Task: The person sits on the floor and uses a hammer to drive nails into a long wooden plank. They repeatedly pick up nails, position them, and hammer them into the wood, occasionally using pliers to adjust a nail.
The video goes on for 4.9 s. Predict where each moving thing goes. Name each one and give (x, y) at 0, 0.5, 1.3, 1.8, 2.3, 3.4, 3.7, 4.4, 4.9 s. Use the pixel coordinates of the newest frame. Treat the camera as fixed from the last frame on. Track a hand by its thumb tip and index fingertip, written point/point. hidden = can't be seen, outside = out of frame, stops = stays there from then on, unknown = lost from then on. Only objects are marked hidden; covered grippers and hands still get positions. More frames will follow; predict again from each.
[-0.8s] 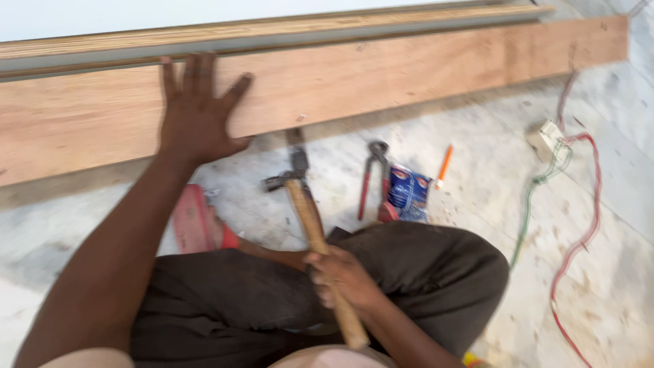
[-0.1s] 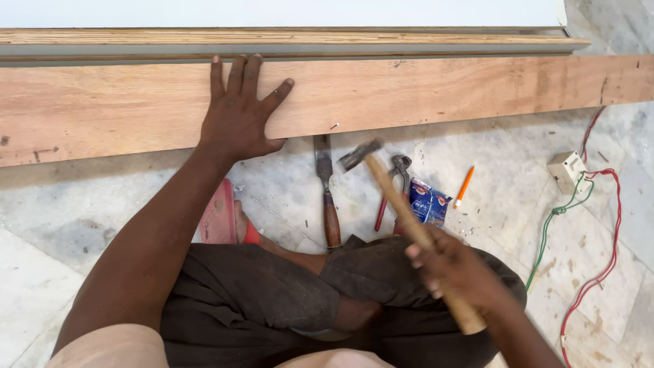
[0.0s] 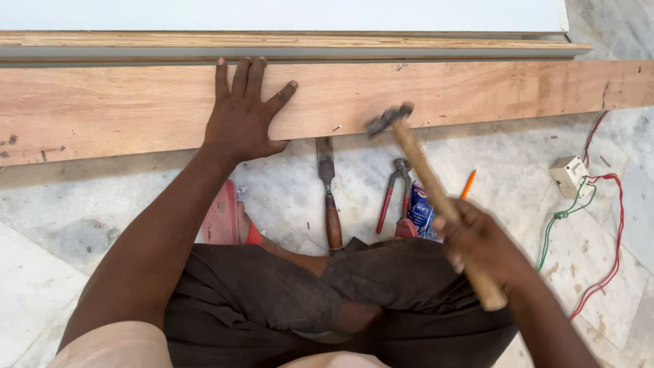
ball-peen hammer with wooden handle: (430, 188) (437, 114) (430, 104) (425, 133) (404, 158) (448, 166) (450, 134) (421, 155) (458, 144)
right hand: (435, 221)/(432, 216) (447, 142)/(445, 138) (442, 139)/(440, 116) (430, 179)/(439, 161) (398, 223)/(416, 199) (402, 222)/(414, 209) (427, 217)/(439, 199) (395, 209)/(412, 192) (409, 207)/(430, 194)

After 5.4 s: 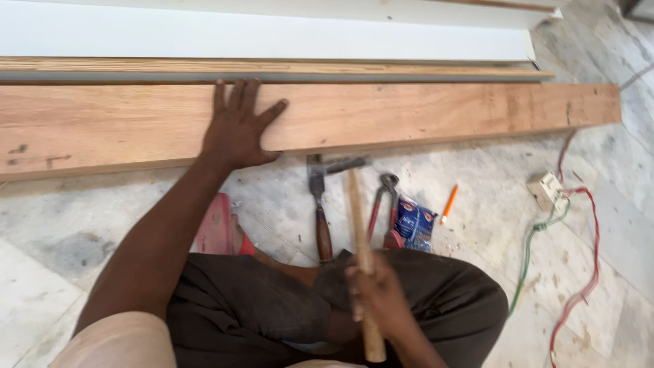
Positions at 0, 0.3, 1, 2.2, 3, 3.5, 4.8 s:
ball-peen hammer with wooden handle: (362, 243) (293, 255) stops
red-handled pincers: (385, 204) (385, 204) (384, 201) (362, 244) (376, 155) (375, 153) (381, 143)
left hand: (280, 156)/(283, 101) (282, 163)/(284, 107) (282, 161)/(285, 108) (289, 162)/(289, 107) (296, 165)/(299, 108) (299, 164)/(300, 107) (294, 161)/(297, 106)
right hand: (350, 268)/(351, 266) (315, 254)/(319, 256) (375, 198)/(376, 200) (370, 254)/(360, 229) (391, 178)/(372, 168) (381, 169)/(403, 162) (390, 160)/(397, 135)

